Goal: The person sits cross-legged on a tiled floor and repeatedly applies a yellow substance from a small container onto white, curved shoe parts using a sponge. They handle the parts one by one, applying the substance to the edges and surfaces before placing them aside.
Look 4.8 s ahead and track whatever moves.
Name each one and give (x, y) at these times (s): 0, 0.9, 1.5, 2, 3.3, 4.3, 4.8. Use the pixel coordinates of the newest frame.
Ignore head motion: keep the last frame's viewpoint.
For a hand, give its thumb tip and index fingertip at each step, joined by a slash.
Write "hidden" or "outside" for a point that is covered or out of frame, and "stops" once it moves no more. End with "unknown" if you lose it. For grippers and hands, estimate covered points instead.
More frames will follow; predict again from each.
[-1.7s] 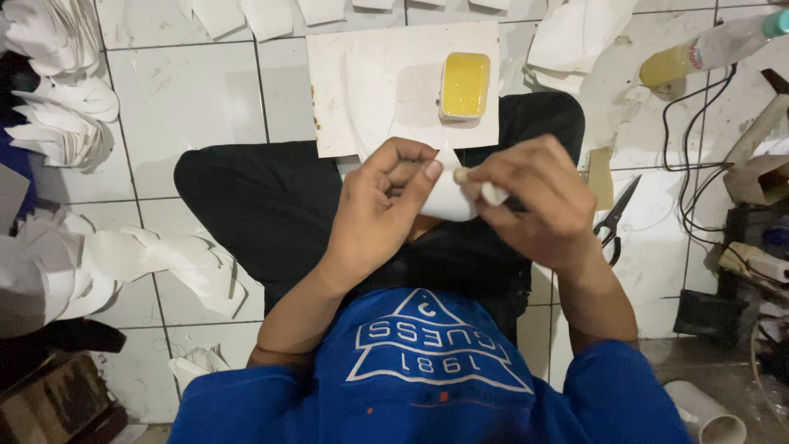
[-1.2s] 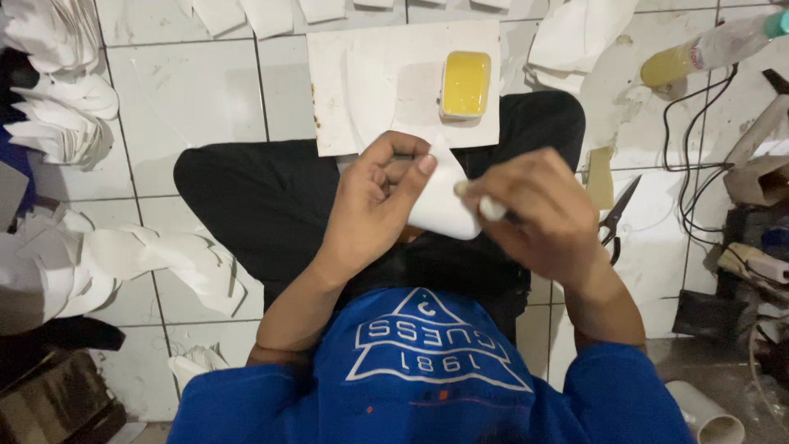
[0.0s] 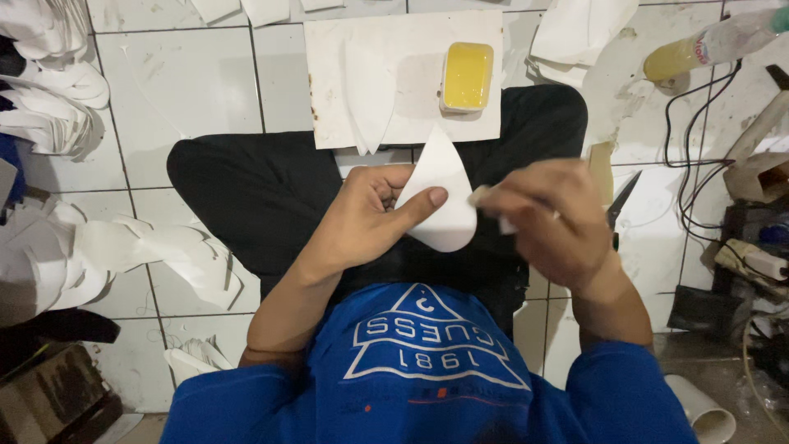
small glue sponge: (487, 203) (476, 206) (483, 198) (474, 72) (471, 175) (462, 193) (483, 175)
white curved shoe part: (441, 192) (434, 190) (437, 195) (389, 168) (405, 170) (398, 167) (403, 164)
left hand: (442, 193)/(451, 195) (440, 181)/(446, 179) (444, 188)/(451, 178) (401, 177)/(397, 152) (429, 194)/(420, 174) (415, 167)/(407, 160) (409, 160)/(400, 144)
right hand: (515, 204)/(479, 200) (481, 202)/(473, 203) (498, 192)/(485, 200) (485, 73)/(477, 66) (474, 176)/(467, 169) (470, 189)/(460, 188) (492, 168)/(478, 173)

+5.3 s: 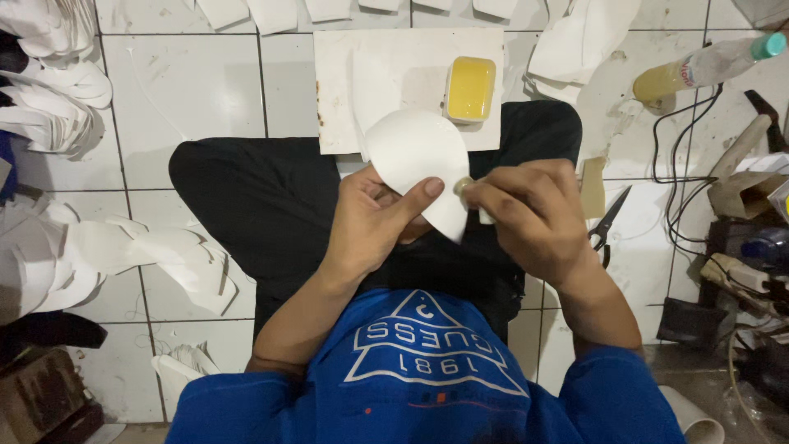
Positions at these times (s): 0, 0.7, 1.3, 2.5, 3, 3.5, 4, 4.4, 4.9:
small glue sponge: (472, 195) (492, 190) (490, 193) (473, 202) (461, 210) (476, 213) (467, 204) (482, 194) (484, 184)
white curved shoe part: (422, 165) (413, 160) (411, 164) (427, 163) (418, 156) (400, 140) (425, 144) (432, 162) (436, 177)
left hand: (438, 179)/(431, 168) (428, 175)/(419, 167) (430, 190)/(422, 173) (443, 196)/(438, 176) (431, 182)/(428, 167) (418, 165)/(413, 153) (439, 175)/(434, 162) (446, 191)/(446, 176) (441, 209)/(447, 183)
right hand: (478, 184)/(464, 191) (507, 191)/(491, 184) (501, 190)/(485, 187) (484, 192)/(472, 192) (473, 208)/(454, 208) (496, 228)/(472, 216) (465, 207)/(457, 205) (487, 189)/(476, 189) (507, 179)/(478, 182)

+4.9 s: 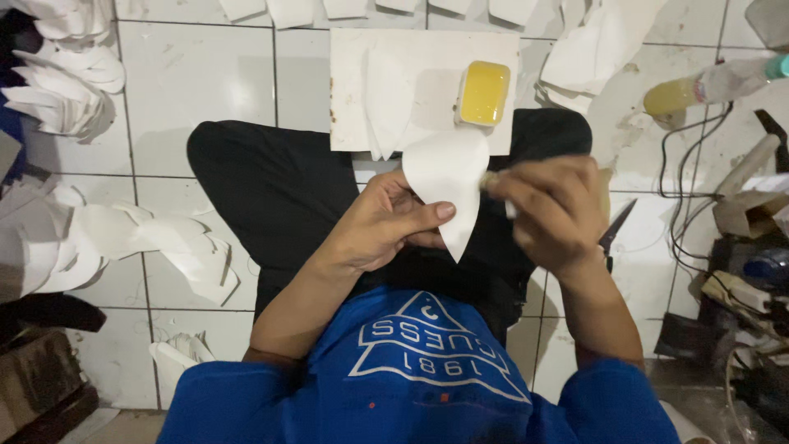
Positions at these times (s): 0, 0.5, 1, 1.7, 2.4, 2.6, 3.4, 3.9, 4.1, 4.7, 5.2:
small glue sponge: (496, 189) (547, 153) (543, 136) (555, 139) (503, 89) (489, 83) (494, 119) (500, 118) (508, 127) (489, 195) (488, 181)
white curved shoe part: (448, 179) (284, 42) outside outside hidden hidden hidden hidden hidden hidden hidden
white curved shoe part: (390, 100) (390, 100) (390, 100) (390, 100) (390, 100) (390, 100) (388, 95) (386, 116) (402, 147) (445, 200) (447, 221)
left hand: (451, 211)/(458, 186) (279, 35)/(277, 40) outside outside outside (347, 55)/(339, 40) (377, 64)/(368, 63) (381, 97)/(382, 93) (404, 126)/(400, 113) (443, 195)/(439, 168) (444, 215)/(445, 184)
right hand: (518, 184)/(490, 186) (553, 152)/(545, 148) (543, 136)/(540, 131) (552, 137)/(551, 132) (498, 86)/(504, 87) (499, 86)/(492, 73) (491, 120)/(498, 113) (493, 122)/(502, 115) (506, 131)/(506, 123) (476, 184)/(484, 186) (493, 172)/(488, 173)

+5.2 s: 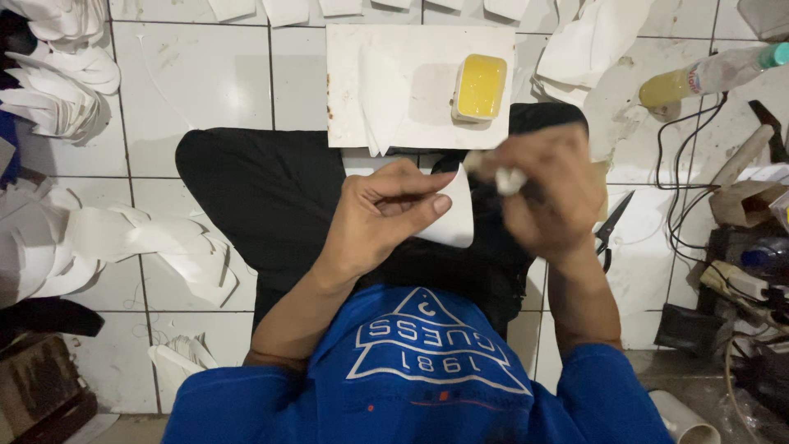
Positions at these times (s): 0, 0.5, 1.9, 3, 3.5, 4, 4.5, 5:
small glue sponge: (491, 171) (482, 182) (499, 182) (496, 167) (478, 191) (474, 180) (485, 87) (500, 113)
white curved shoe part: (450, 212) (448, 199) (443, 204) (448, 206) (442, 191) (435, 193) (400, 167) (401, 152)
left hand: (447, 207)/(448, 175) (440, 184)/(444, 167) (436, 182)/(440, 169) (447, 213)/(451, 185) (438, 187)/(439, 180) (436, 185)/(436, 180) (410, 175)/(412, 160) (413, 156)/(407, 151)
right hand: (496, 163)/(491, 164) (490, 177)/(476, 173) (492, 171)/(495, 175) (499, 165)/(490, 161) (480, 184)/(473, 182) (469, 180)/(469, 173) (498, 91)/(488, 83) (496, 119)/(501, 106)

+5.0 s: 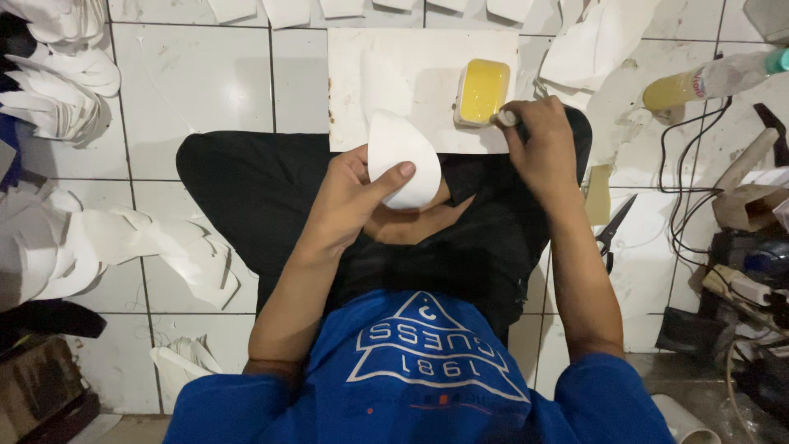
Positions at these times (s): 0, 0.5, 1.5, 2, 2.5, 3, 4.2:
small glue sponge: (503, 118) (486, 196) (492, 196) (483, 199) (488, 193) (498, 192) (526, 91)
white curved shoe part: (403, 160) (419, 181) (423, 184) (420, 183) (419, 178) (423, 180) (399, 167)
left hand: (415, 166)/(409, 159) (439, 190)/(426, 180) (442, 192)/(432, 181) (433, 182)/(424, 182) (434, 178)/(423, 180) (443, 186)/(435, 174) (404, 162)/(402, 142)
right hand: (499, 124)/(503, 112) (478, 190)/(484, 189) (489, 187)/(490, 189) (481, 192)/(478, 192) (486, 187)/(488, 185) (495, 187)/(496, 181) (538, 97)/(527, 81)

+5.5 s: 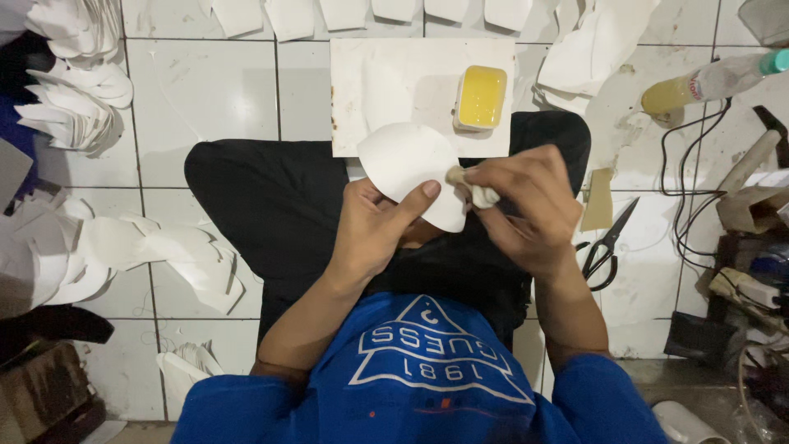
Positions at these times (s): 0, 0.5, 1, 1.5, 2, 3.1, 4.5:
small glue sponge: (470, 185) (469, 187) (468, 191) (470, 196) (486, 180) (464, 206) (470, 239)
white curved shoe part: (414, 169) (414, 178) (404, 162) (400, 157) (414, 165) (419, 166) (422, 151)
left hand: (442, 178)/(434, 177) (439, 198)/(435, 180) (430, 170)/(422, 168) (419, 173)/(413, 157) (426, 182)/(416, 165) (435, 193)/(428, 168) (433, 185)/(429, 162)
right hand: (462, 190)/(467, 178) (467, 186)/(467, 178) (464, 193)/(468, 184) (468, 195)/(466, 190) (485, 182)/(483, 173) (464, 199)/(456, 195) (485, 241)/(466, 235)

